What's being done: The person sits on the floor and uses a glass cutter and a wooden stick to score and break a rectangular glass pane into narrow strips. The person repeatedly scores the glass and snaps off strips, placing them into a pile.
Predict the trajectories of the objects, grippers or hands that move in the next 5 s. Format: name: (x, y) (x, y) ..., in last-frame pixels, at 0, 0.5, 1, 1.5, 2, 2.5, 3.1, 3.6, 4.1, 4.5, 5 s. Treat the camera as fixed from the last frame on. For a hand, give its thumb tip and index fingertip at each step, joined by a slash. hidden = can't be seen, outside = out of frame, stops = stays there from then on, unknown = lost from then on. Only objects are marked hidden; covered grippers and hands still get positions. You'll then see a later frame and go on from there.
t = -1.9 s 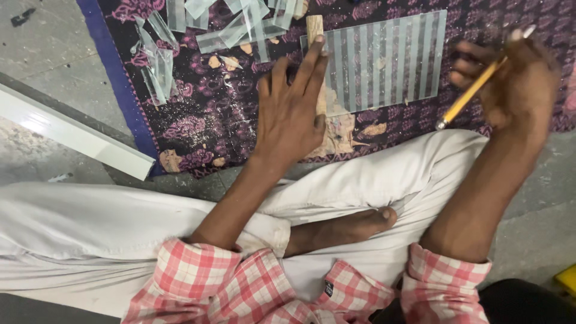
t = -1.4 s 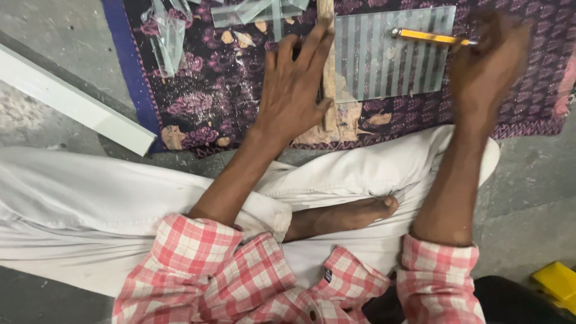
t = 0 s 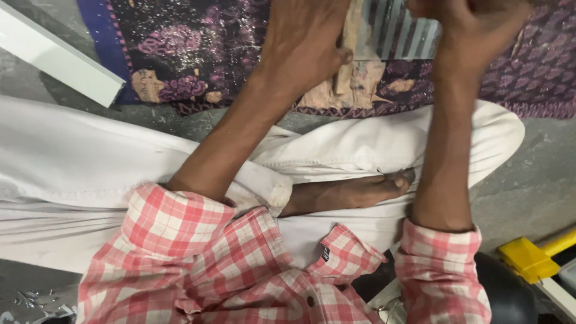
yellow glass cutter: hidden (442, 15) (413, 23) (378, 121) (424, 115) (451, 112) (356, 136) (358, 121) (363, 123) (359, 116) (358, 133)
wooden stick: hidden (358, 25) (350, 14) (362, 9) (373, 8) (344, 7) (322, 20) stops
striped glass pane: (405, 25) (405, 25) (405, 25) (405, 25) (405, 25) (405, 25) (414, 25) (416, 24) (413, 29) (403, 29) (398, 40)
right hand: outside outside outside/(382, 5) (357, 97)/(364, 90) (394, 86)/(399, 80) (412, 82)/(411, 88) (362, 158)/(343, 141) (363, 150)/(353, 129) (363, 151)/(351, 132) (361, 150)/(345, 138) (360, 169)/(341, 156)

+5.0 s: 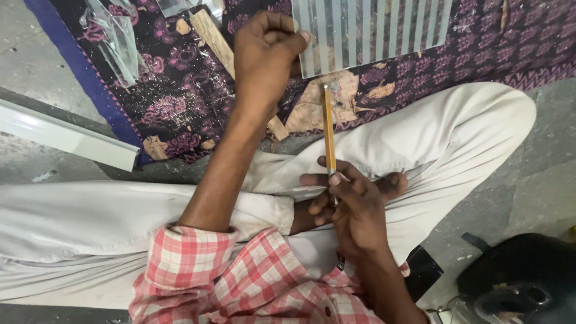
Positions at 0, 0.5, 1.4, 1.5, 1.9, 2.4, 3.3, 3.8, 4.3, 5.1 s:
yellow glass cutter: (329, 140) (323, 132) (331, 139) (332, 138) (336, 129) (336, 141) (332, 144) (329, 134) (337, 109) (331, 105)
striped glass pane: (372, 23) (380, 33) (381, 41) (381, 41) (388, 41) (385, 44) (382, 45) (377, 45) stops
left hand: (306, 35)/(297, 29) (303, 35)/(299, 33) (299, 42)/(293, 36) (299, 42)/(294, 38) (299, 40)/(297, 42) (300, 44)/(298, 47) (297, 46)/(298, 51) stops
right hand: (334, 177)/(322, 164) (330, 175)/(320, 157) (350, 178)/(328, 167) (352, 179)/(329, 167) (350, 177)/(330, 161) (353, 186)/(330, 172) (355, 185)/(329, 172) (350, 174)/(327, 161) (357, 159)/(332, 144) (356, 150)/(329, 134)

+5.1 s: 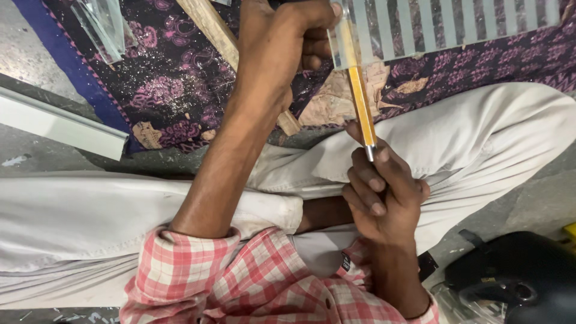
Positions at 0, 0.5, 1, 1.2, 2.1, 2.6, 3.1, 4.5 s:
yellow glass cutter: (357, 92) (353, 80) (350, 73) (354, 69) (343, 51) (346, 46) (340, 47) (346, 35)
striped glass pane: (441, 16) (444, 16) (442, 16) (437, 16) (430, 8) (430, 3) outside outside
left hand: (325, 16)/(325, 24) (329, 14)/(320, 10) (332, 20)/outside (337, 21)/(308, 1) (336, 23)/outside (341, 20)/outside (346, 28)/outside (340, 27)/outside
right hand: (382, 148)/(350, 126) (379, 140)/(346, 119) (375, 128)/(341, 110) (375, 124)/(343, 105) (362, 105)/(333, 87) (361, 103)/(331, 86) (359, 110)/(331, 95) (366, 104)/(332, 85)

